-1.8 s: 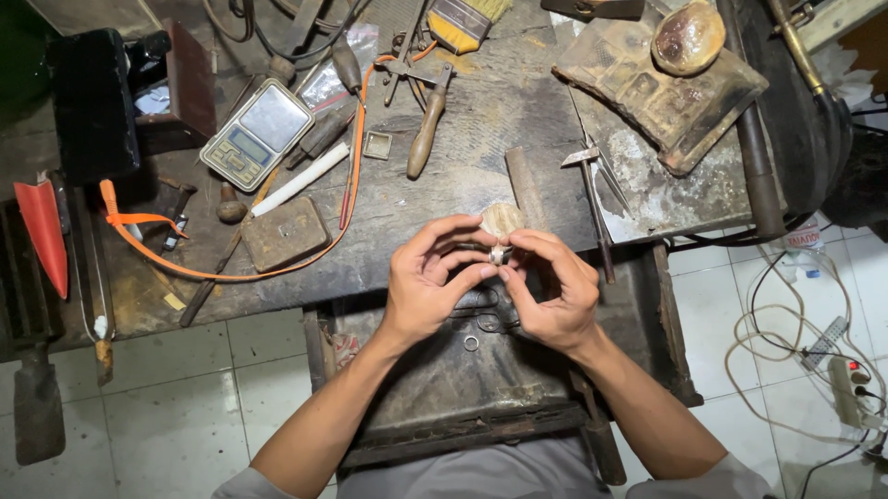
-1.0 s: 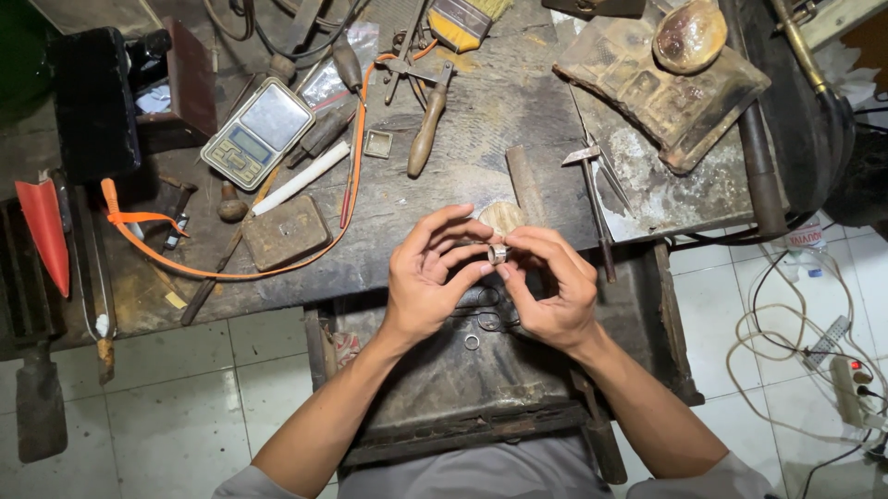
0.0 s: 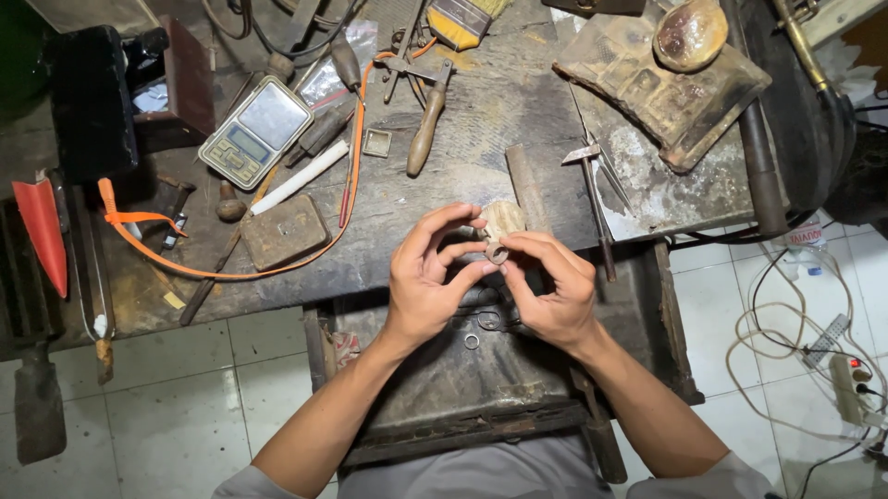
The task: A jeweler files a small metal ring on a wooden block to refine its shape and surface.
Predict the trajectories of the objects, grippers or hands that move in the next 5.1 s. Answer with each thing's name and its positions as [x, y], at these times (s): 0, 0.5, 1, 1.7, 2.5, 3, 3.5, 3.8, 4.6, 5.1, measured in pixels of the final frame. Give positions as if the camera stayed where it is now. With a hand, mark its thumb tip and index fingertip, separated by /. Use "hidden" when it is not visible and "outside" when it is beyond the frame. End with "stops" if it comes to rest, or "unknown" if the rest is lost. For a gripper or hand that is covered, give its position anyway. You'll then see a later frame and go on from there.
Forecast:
left hand: [497, 262]/[468, 205] [495, 264]/[470, 214] [497, 262]/[470, 212] [498, 262]/[493, 234] [496, 268]/[478, 224] [488, 261]/[477, 221] [495, 263]/[472, 218] [496, 265]/[478, 222] [497, 264]/[474, 216] [495, 263]/[467, 211]
right hand: [504, 257]/[503, 242] [501, 255]/[500, 238] [501, 256]/[499, 239] [503, 259]/[509, 248] [490, 289]/[488, 264] [494, 290]/[493, 270] [516, 252]/[517, 281] [503, 259]/[504, 255] stops

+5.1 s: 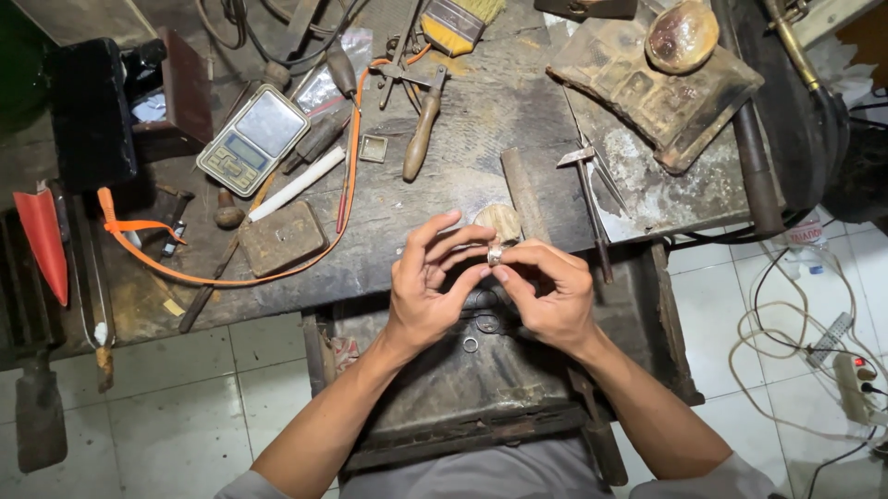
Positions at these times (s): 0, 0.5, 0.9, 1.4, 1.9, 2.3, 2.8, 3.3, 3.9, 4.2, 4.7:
small silver ring: [495, 255] [497, 256] [497, 259] [502, 262] [502, 260] [443, 236] [430, 219] [432, 224] [424, 240] [431, 225] [431, 225]
large flat file with dark handle: [533, 229] [533, 229] [533, 229] [533, 229] [533, 229] [533, 229] [560, 318] [582, 351] [564, 327] [561, 312] [587, 323]
left hand: [489, 265]/[460, 214] [491, 266]/[471, 217] [475, 256]/[492, 248] [490, 263]/[496, 251] [502, 272]/[500, 256] [429, 231]/[423, 234] [437, 236]/[433, 216] [434, 236]/[430, 236] [444, 238]/[432, 239] [441, 242]/[423, 202] [431, 141]/[413, 100]
right hand: [495, 260]/[494, 262] [493, 270]/[494, 268] [493, 267]/[490, 267] [496, 270]/[512, 268] [501, 265]/[517, 257] [528, 255]/[540, 248] [557, 356]/[583, 325] [598, 367]/[610, 342] [570, 332]/[584, 306] [557, 337]/[568, 313] [573, 335]/[584, 319]

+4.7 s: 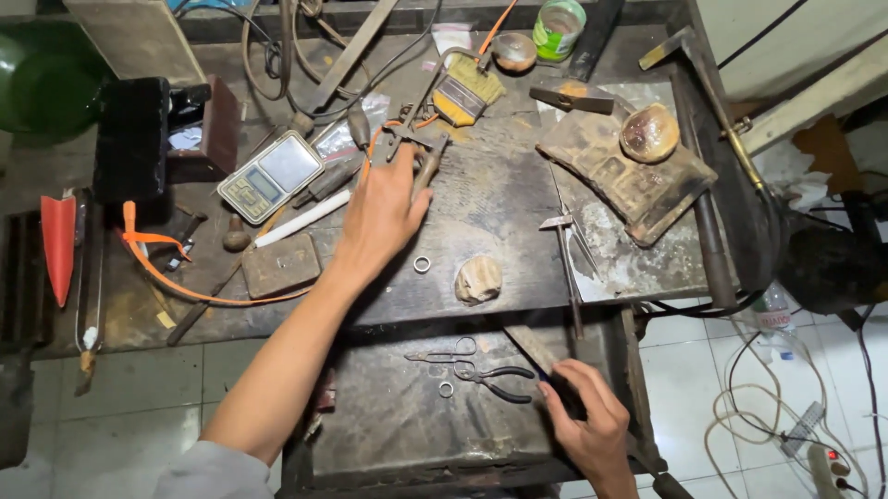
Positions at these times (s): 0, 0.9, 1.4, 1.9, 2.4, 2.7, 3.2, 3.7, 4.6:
small silver ring: [422, 265] [422, 265] [422, 265] [422, 265] [457, 272] [464, 279] [449, 274] stops
large flat file with dark handle: [552, 366] [550, 370] [539, 364] [576, 402] stops
jeweler's saw with wooden handle: [420, 139] [421, 111] [405, 113] [405, 113] [405, 113] [405, 113] [405, 113] [405, 113] [427, 112]
metal spring dividers: [405, 122] hidden hidden [548, 322] [555, 288] [556, 281] [535, 278] [516, 265] hidden
left hand: [430, 193]/[418, 158] [422, 143]/[435, 139] [419, 201]/[408, 197] [423, 307]/[433, 310] [461, 275]/[466, 254] [461, 286]/[465, 259] [435, 269]/[447, 259] [441, 282]/[440, 262] [425, 270]/[440, 259]
right hand: [543, 385]/[554, 369] [545, 385]/[552, 372] [534, 380]/[542, 365] [531, 322]/[519, 320] [534, 304]/[541, 300] [530, 297]/[542, 279] [526, 308]/[544, 272] [515, 313]/[534, 263] [452, 131]/[461, 112]

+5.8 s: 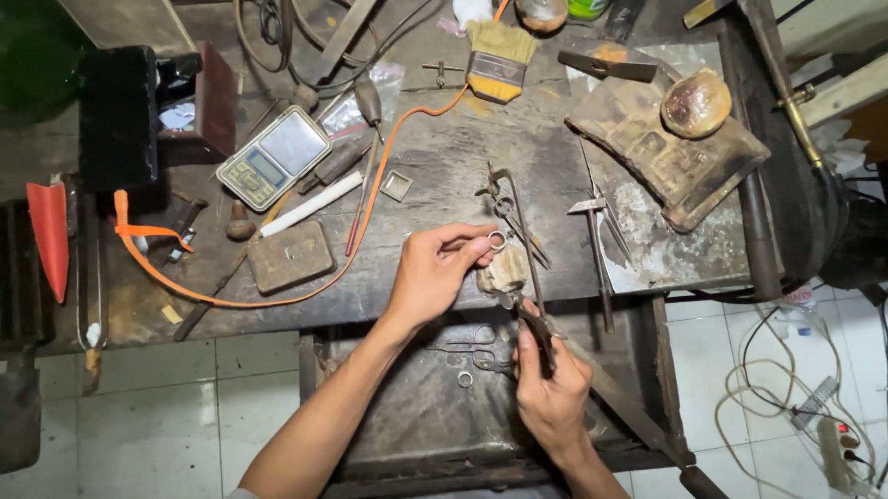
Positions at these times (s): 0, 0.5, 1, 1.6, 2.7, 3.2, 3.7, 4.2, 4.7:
jeweler's saw with wooden handle: [527, 270] [522, 273] [521, 274] [510, 278] [507, 280] [506, 284] [506, 293] [501, 296] [505, 304]
left hand: [488, 242]/[497, 229] [487, 242]/[498, 229] [487, 245]/[497, 229] [488, 245]/[495, 231] [492, 245]/[485, 226] [490, 243]/[485, 226] [491, 248]/[488, 247] stops
right hand: [524, 337]/[529, 306] [521, 336]/[525, 306] [520, 337]/[526, 306] [524, 341]/[523, 305] [534, 357]/[524, 307] [530, 361]/[522, 312] [527, 363]/[522, 318] [521, 356]/[520, 319] [528, 371]/[526, 336]

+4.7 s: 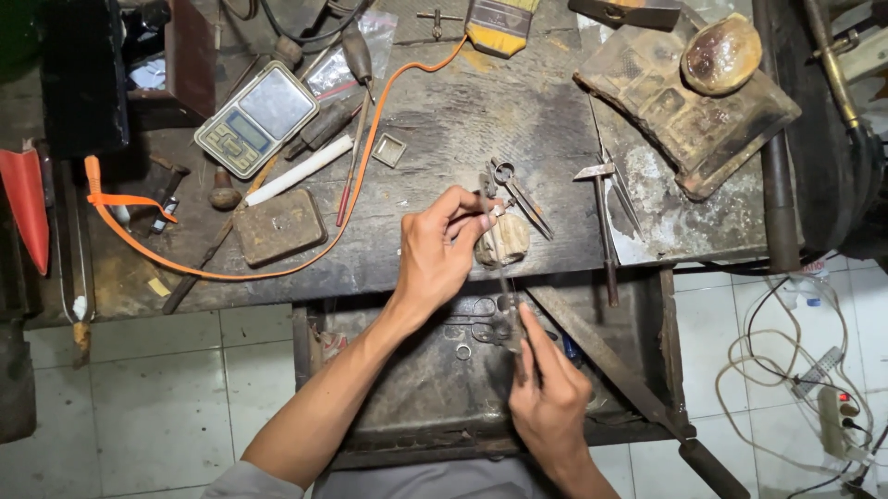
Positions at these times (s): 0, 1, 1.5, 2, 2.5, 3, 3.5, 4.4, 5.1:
small silver ring: [497, 211] [474, 227] [467, 235] [501, 213] stops
jeweler's saw with wooden handle: [502, 277] [593, 229] [594, 230] [604, 267] [514, 258] [514, 255] [512, 253] [496, 261] [492, 259]
left hand: [484, 219]/[487, 214] [485, 242]/[472, 218] [473, 249]/[467, 225] [490, 226]/[498, 214] [493, 221]/[492, 215] [493, 220]/[493, 216] [491, 220]/[491, 216] [481, 221]/[487, 217] [478, 221]/[489, 213]
right hand: [526, 345]/[525, 310] [630, 260]/[636, 234] [619, 253]/[654, 216] [567, 315]/[583, 273] [523, 316]/[521, 283] [514, 309]/[519, 277] [510, 308]/[517, 277] [515, 319]/[515, 282] [513, 322]/[513, 284]

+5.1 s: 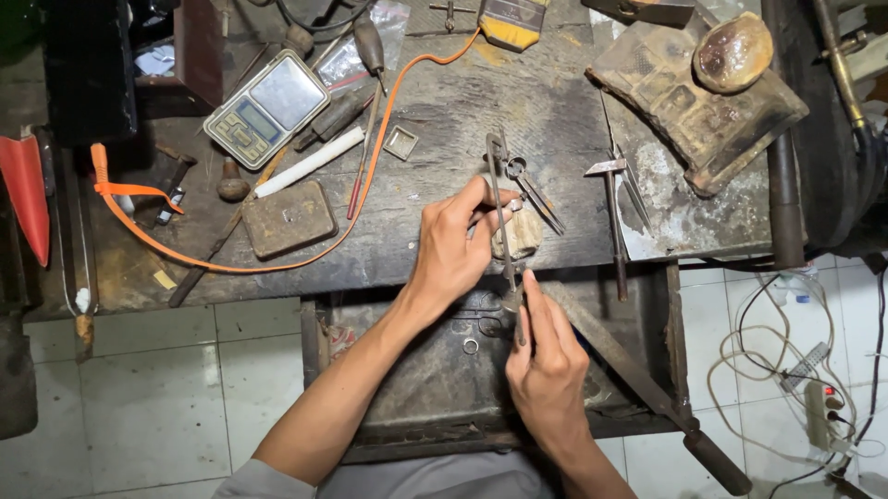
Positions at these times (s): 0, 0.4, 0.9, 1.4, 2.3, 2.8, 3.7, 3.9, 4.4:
small silver ring: [515, 205] [514, 205] [514, 206] [506, 205] [497, 213] [510, 206] stops
jeweler's saw with wooden handle: [506, 252] [510, 256] [523, 275] [620, 229] [626, 224] [534, 252] [519, 241] [507, 248] [503, 251]
left hand: [493, 213]/[504, 206] [492, 215]/[501, 211] [508, 212]/[502, 210] [505, 213]/[502, 194] [514, 216]/[495, 215] [513, 217]/[506, 206] [507, 219]/[495, 216] stops
right hand: [527, 315]/[528, 277] [524, 322]/[528, 283] [537, 345]/[533, 307] [637, 261]/[656, 240] [655, 261]/[671, 240] [529, 309]/[539, 278] [538, 307]/[533, 267] [533, 300]/[528, 266] [530, 301]/[527, 269]

